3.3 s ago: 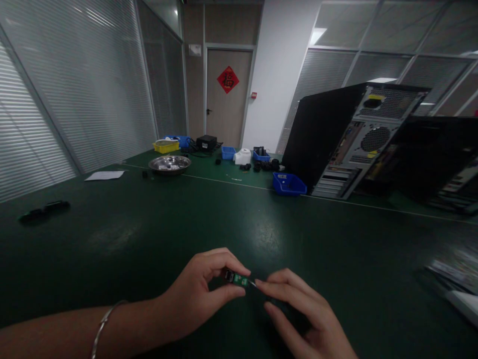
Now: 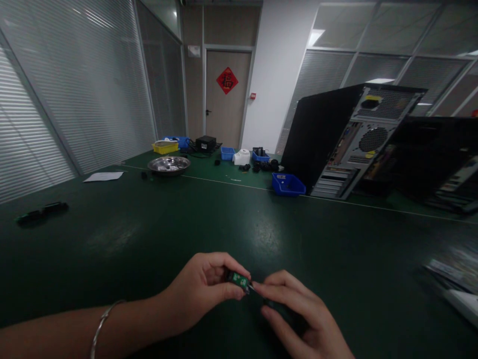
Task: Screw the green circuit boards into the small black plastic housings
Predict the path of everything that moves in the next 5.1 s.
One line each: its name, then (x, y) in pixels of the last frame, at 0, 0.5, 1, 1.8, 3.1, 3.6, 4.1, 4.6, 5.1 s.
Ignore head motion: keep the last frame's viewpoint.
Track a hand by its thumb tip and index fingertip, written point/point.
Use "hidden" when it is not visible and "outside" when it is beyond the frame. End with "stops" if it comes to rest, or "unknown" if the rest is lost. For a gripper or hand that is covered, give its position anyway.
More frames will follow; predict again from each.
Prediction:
small black plastic housing: (238, 281) (240, 281) (245, 274) (240, 283) (239, 278) (238, 279) (241, 280) (235, 319) (233, 306)
left hand: (247, 300)/(251, 279) (248, 296)/(251, 279) (247, 277)/(251, 271) (248, 300)/(251, 281) (246, 291)/(249, 275) (245, 294)/(250, 277) (245, 288)/(249, 276) (245, 313)/(251, 326) (252, 340)/(251, 304)
right hand: (269, 308)/(250, 290) (269, 309)/(250, 291) (268, 309)/(255, 295) (272, 307)/(255, 292) (268, 305)/(254, 299) (270, 308)/(254, 301) (270, 304)/(255, 298) (271, 300)/(259, 289) (267, 302)/(255, 295)

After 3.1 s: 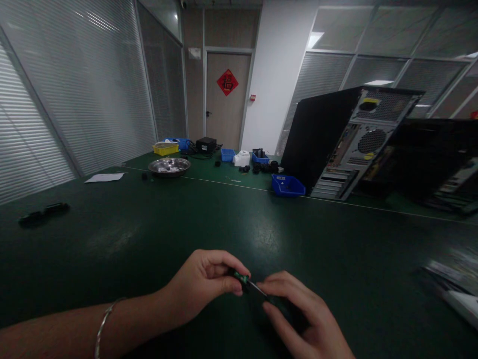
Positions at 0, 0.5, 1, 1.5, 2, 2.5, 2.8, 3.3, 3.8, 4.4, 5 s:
small black plastic housing: (239, 278) (238, 280) (241, 280) (235, 319) (233, 306) (233, 318) (234, 318) (245, 291) (248, 294) (253, 290) (254, 285)
small dark-handled screwdriver: (269, 297) (268, 298) (269, 297) (271, 292) (269, 295) (260, 310) (260, 311) (276, 289) (274, 296) (275, 299) (276, 300)
left hand: (246, 291)/(249, 275) (245, 294)/(249, 277) (245, 288)/(249, 276) (246, 313)/(251, 326) (252, 340)/(251, 304) outside/(244, 315) outside/(247, 319) (252, 317)/(257, 284) (263, 336)/(261, 289) (263, 309)/(266, 284) (265, 310)/(262, 284)
right hand: (268, 305)/(254, 299) (270, 308)/(254, 301) (270, 304)/(255, 298) (270, 300)/(259, 289) (267, 302)/(255, 295) (258, 334)/(245, 316) (263, 328)/(250, 321) (264, 306)/(261, 293) (263, 308)/(260, 303) (266, 307)/(263, 302) (263, 310)/(260, 304)

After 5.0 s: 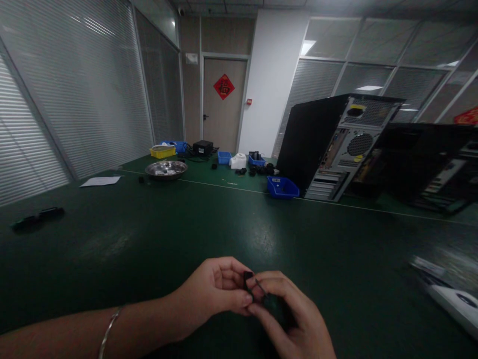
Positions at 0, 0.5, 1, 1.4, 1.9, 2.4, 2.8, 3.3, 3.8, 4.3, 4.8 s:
small black plastic housing: (247, 282) (244, 282) (246, 285) (233, 248) (171, 198) (222, 249) (237, 269) (230, 273) (230, 280) stops
small dark-handled screwdriver: (267, 295) (263, 305) (265, 305) (272, 302) (276, 289) (267, 279) (261, 289) (259, 290) (259, 294) (258, 297) (259, 293)
small green circuit board: (249, 294) (247, 293) (248, 295) (232, 253) (225, 251) (219, 250) (234, 269) (230, 273) (231, 280) stops
left hand: (257, 305)/(254, 281) (253, 309)/(248, 281) (254, 308)/(250, 284) (235, 256)/(240, 244) (173, 199)/(177, 195) (224, 247)/(235, 247) (236, 270)/(248, 267) (238, 283)/(246, 273) (238, 289)/(248, 280) (235, 290)/(248, 282) (232, 288)/(246, 280)
right hand: (255, 305)/(252, 299) (257, 307)/(248, 290) (257, 309)/(248, 292) (260, 307)/(252, 275) (269, 296)/(261, 287) (261, 286)/(254, 274) (262, 301)/(247, 277) (260, 301)/(242, 277) (259, 304)/(239, 282) (257, 306)/(235, 285) (259, 304)/(239, 282)

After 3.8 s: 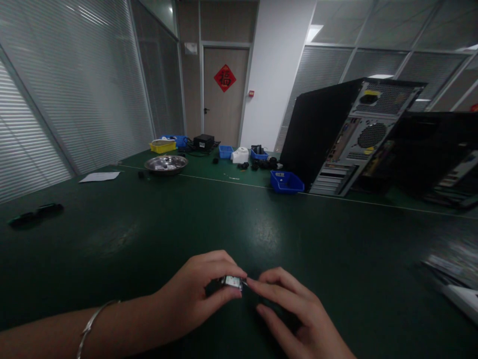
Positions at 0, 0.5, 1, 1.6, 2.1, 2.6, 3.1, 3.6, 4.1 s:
right hand: (264, 307)/(242, 284) (262, 310)/(238, 287) (264, 308)/(242, 285) (264, 309)/(244, 286) (264, 308)/(241, 285) (264, 311)/(240, 288) (262, 311)/(240, 290) (263, 314)/(243, 291) (264, 315)/(246, 293)

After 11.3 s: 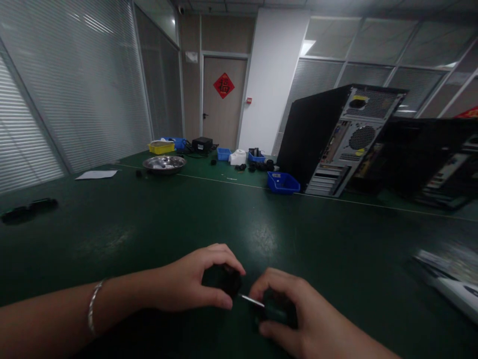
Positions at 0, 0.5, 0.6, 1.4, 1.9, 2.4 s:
small black plastic housing: (231, 284) (233, 279) (232, 278) (243, 289) (243, 288) (243, 269)
small dark-handled screwdriver: (267, 307) (263, 315) (263, 317) (268, 288) (269, 291) (267, 300)
small green circuit board: (258, 321) (256, 323) (255, 328) (250, 291) (250, 291) (245, 277)
left hand: (233, 315)/(248, 279) (236, 308)/(248, 272) (236, 305)/(247, 271) (249, 334)/(253, 282) (249, 329)/(254, 279) (249, 288)/(253, 277)
right hand: (273, 330)/(252, 309) (262, 341)/(252, 324) (261, 350)/(249, 324) (252, 301)/(247, 286) (253, 303)/(247, 287) (256, 308)/(249, 272)

